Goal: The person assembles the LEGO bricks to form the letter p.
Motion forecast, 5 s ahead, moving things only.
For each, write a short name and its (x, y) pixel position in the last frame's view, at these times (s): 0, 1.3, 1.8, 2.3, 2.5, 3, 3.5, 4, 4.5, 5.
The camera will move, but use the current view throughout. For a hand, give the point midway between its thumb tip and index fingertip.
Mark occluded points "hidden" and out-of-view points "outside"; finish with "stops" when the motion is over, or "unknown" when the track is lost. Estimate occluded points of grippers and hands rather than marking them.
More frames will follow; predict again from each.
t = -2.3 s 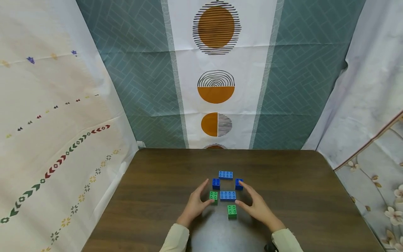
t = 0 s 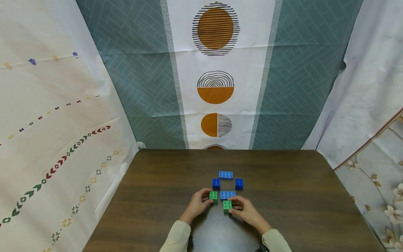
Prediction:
green square LEGO brick: (213, 197) (222, 197) (225, 200) stops
left hand: (211, 197) (219, 198) (223, 200) stops
right hand: (226, 205) (227, 205) (227, 205) (227, 205) (227, 205) (227, 205) (227, 206) (227, 205) (235, 197) (230, 193)

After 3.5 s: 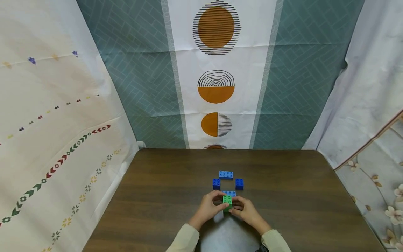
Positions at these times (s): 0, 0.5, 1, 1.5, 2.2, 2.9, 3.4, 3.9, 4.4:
right hand: (227, 206) (227, 205) (235, 197) (230, 193) (229, 195) (234, 194) (237, 192) (236, 193) (233, 197)

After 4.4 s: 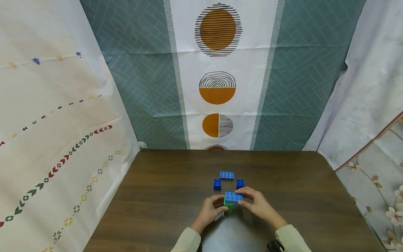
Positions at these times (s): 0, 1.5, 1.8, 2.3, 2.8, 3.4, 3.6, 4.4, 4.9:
right hand: (234, 198) (228, 198) (228, 198) (227, 198) (226, 198) (225, 198) (228, 197) (233, 197) (233, 197)

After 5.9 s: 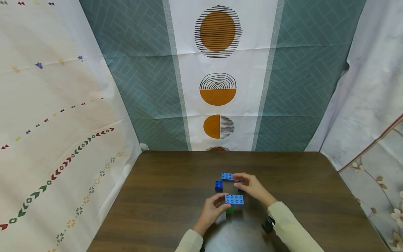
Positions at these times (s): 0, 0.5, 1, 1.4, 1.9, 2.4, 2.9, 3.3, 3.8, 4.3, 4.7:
dark blue square LEGO brick: (219, 185) (219, 185) (219, 185) (219, 186) (219, 186) (221, 183) (226, 180) (231, 180) (235, 182) (234, 188) (232, 193)
right hand: (232, 181) (222, 181) (220, 183) (218, 184) (218, 185) (220, 182) (225, 178) (230, 179) (235, 181) (233, 186) (232, 191)

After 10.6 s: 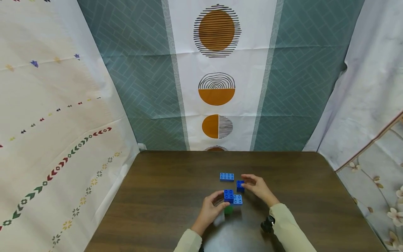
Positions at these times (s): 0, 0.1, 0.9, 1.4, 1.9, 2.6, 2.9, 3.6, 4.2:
dark blue square LEGO brick: (241, 185) (241, 185) (241, 185) (242, 184) (246, 187) (244, 193) (243, 196) stops
right hand: (240, 181) (240, 182) (239, 184) (240, 182) (244, 184) (242, 190) (242, 194) stops

